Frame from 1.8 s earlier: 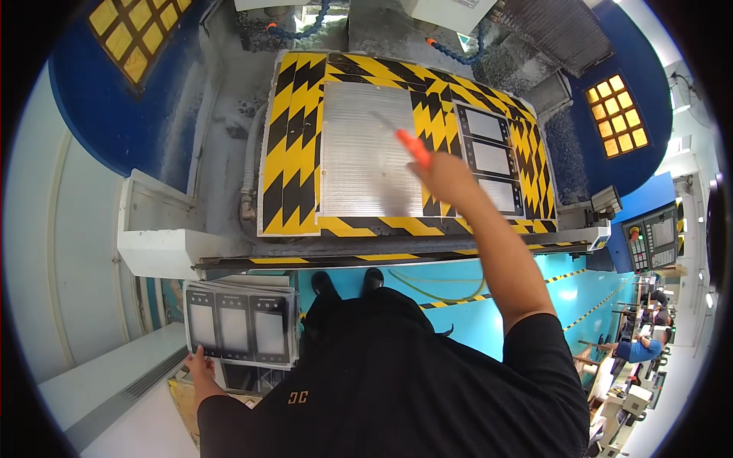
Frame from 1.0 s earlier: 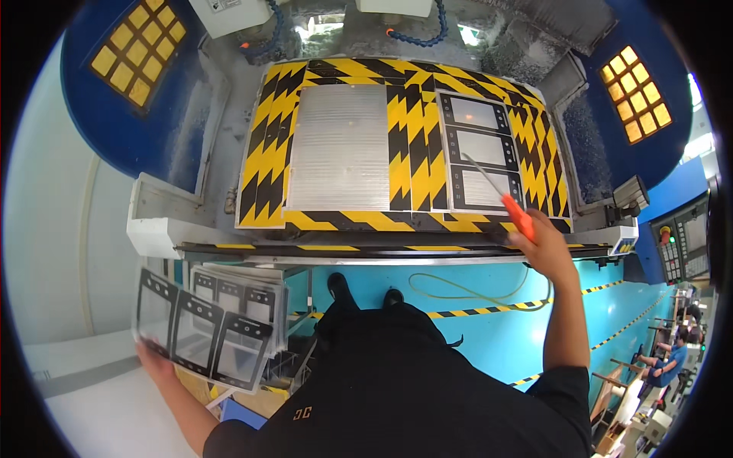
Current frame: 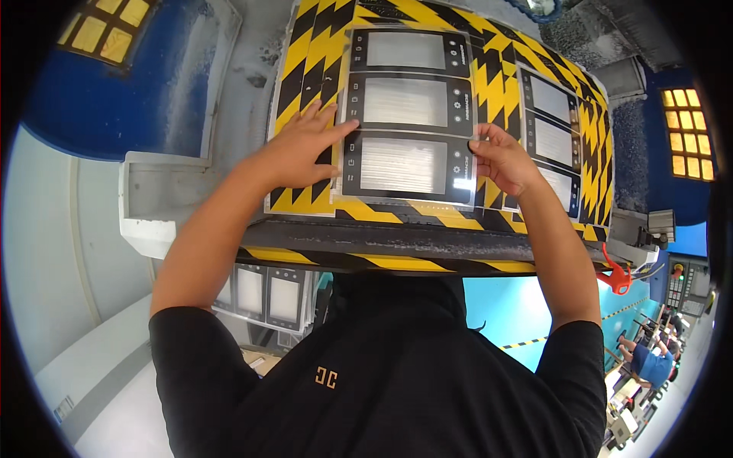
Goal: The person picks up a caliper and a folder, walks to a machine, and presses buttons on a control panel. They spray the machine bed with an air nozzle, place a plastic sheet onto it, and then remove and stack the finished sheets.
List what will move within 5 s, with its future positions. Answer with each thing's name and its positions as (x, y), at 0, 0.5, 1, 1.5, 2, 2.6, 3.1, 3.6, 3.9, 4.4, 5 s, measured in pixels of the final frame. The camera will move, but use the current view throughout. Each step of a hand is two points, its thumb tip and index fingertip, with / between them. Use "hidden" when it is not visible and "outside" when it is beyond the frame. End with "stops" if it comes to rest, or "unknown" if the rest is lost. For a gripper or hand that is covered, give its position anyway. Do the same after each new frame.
right hand: (472, 142)/(472, 135) (459, 147)/(466, 141) (460, 149)/(470, 143) (459, 149)/(470, 143) (460, 149)/(469, 143) (461, 150)/(471, 144) (459, 155)/(471, 149) (459, 155)/(471, 149) (459, 154)/(471, 149) (456, 161)/(475, 123) (450, 156)/(471, 113)

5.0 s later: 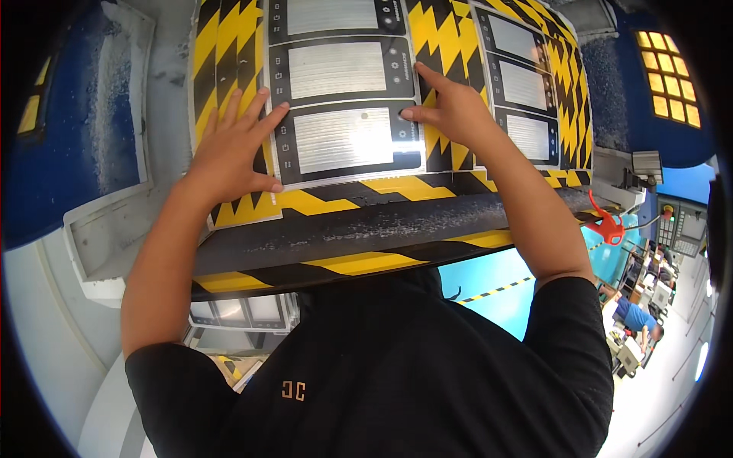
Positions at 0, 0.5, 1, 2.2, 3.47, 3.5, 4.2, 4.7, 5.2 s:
clear sheet with three black printed frames: (339, 71) (334, 70) (335, 70) (348, 75) (701, 257) stops
right hand: (404, 117)/(422, 64) (402, 117)/(420, 64) (403, 119)/(421, 65) (409, 122)/(426, 73) (439, 310)/(419, 284) (439, 297)/(423, 279) (554, 219)/(552, 220) (672, 216)/(677, 215) (696, 221)/(700, 227)

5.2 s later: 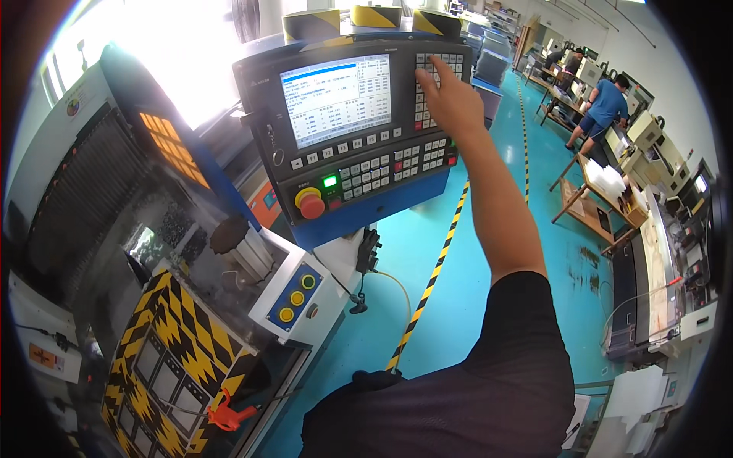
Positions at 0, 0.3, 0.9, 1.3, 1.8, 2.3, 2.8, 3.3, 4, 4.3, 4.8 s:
right hand: (420, 79)/(441, 57) (421, 82)/(442, 58) (461, 100)/(458, 100) (451, 120)/(453, 112) (454, 120)/(455, 113) (460, 95)/(456, 92) (457, 91)/(453, 94) (460, 109)/(456, 103) (458, 101)/(453, 94) (450, 104)/(449, 97) (452, 105)/(453, 98)

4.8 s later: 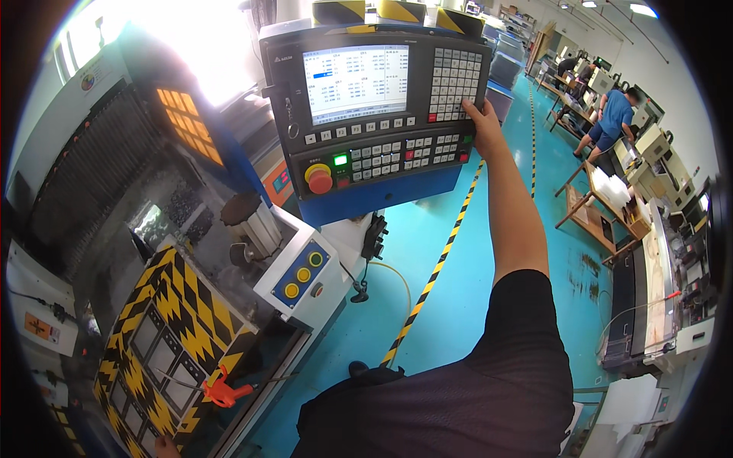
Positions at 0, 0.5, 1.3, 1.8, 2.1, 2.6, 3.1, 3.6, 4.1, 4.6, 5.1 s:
left hand: (165, 430)/(162, 433) (165, 435)/(168, 440) (129, 369)/(132, 370) (137, 386)/(140, 387) (146, 401)/(149, 402) (168, 428)/(169, 428) (191, 444)/(190, 443) outside outside stops
right hand: (464, 100)/(465, 93) (473, 126)/(473, 116) (501, 91)/(500, 89) (519, 113)/(520, 106) (530, 126)/(531, 115) (551, 156)/(554, 142) (439, 328)/(443, 326) (358, 402)/(363, 394) (361, 418)/(368, 410) (353, 416)/(360, 410) (357, 420)/(364, 416)

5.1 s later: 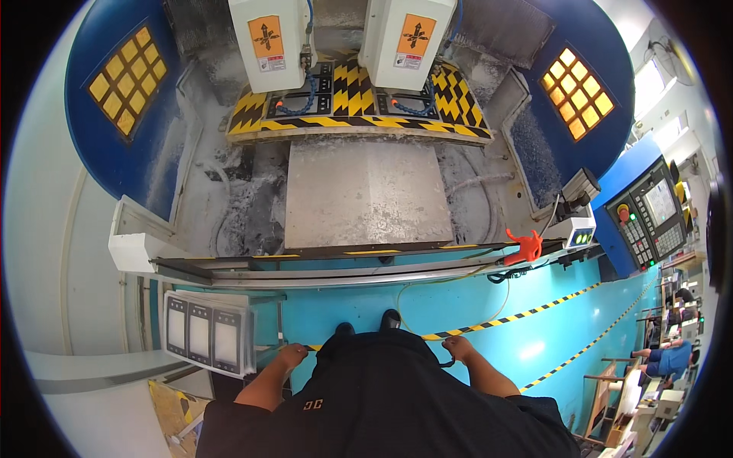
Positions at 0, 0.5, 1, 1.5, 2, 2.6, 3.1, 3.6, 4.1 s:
left hand: (307, 351)/(306, 353) (303, 350)/(302, 354) (300, 352)/(301, 357) (300, 356)/(300, 359) (305, 357)/(305, 359) (361, 421)/(360, 421) (399, 450)/(397, 448) outside outside
right hand: (442, 343)/(446, 346) (440, 344)/(444, 348) (435, 345)/(439, 349) (429, 346)/(432, 348) (430, 348)/(431, 346) (456, 337)/(452, 333) (423, 355)/(419, 352) (380, 391)/(380, 385) (249, 444)/(229, 438)

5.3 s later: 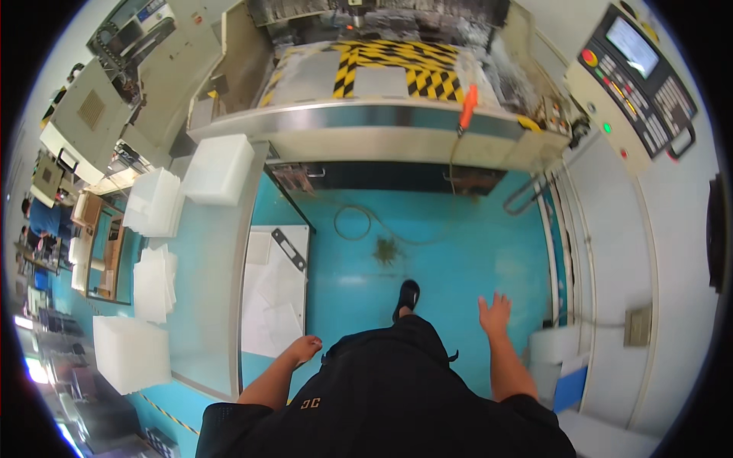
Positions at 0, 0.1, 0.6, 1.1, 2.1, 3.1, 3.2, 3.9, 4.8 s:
orange air blow gun: (468, 108) (468, 108) (473, 37) (378, 21) (407, 67) (416, 74) (417, 85) (395, 121) (366, 90)
translucent square plastic sheet: (380, 82) (380, 82) (380, 82) (380, 82) (380, 82) (379, 83) (371, 78) (264, 165) (160, 281)
left hand: (321, 347)/(319, 345) (321, 329)/(321, 328) (331, 245)/(332, 244) (318, 178)/(320, 181) (359, 91)/(361, 97) (364, 90)/(360, 88) (357, 89)/(352, 87) (253, 210)/(248, 208) (171, 327)/(168, 326)
right hand: (481, 300)/(498, 294) (481, 225)/(501, 214) (486, 52)/(477, 57) (411, 50)/(427, 44) (416, 96)/(428, 95) (419, 103)/(432, 101) (425, 114)/(433, 112) (410, 118)/(404, 130) (396, 91)/(397, 103)

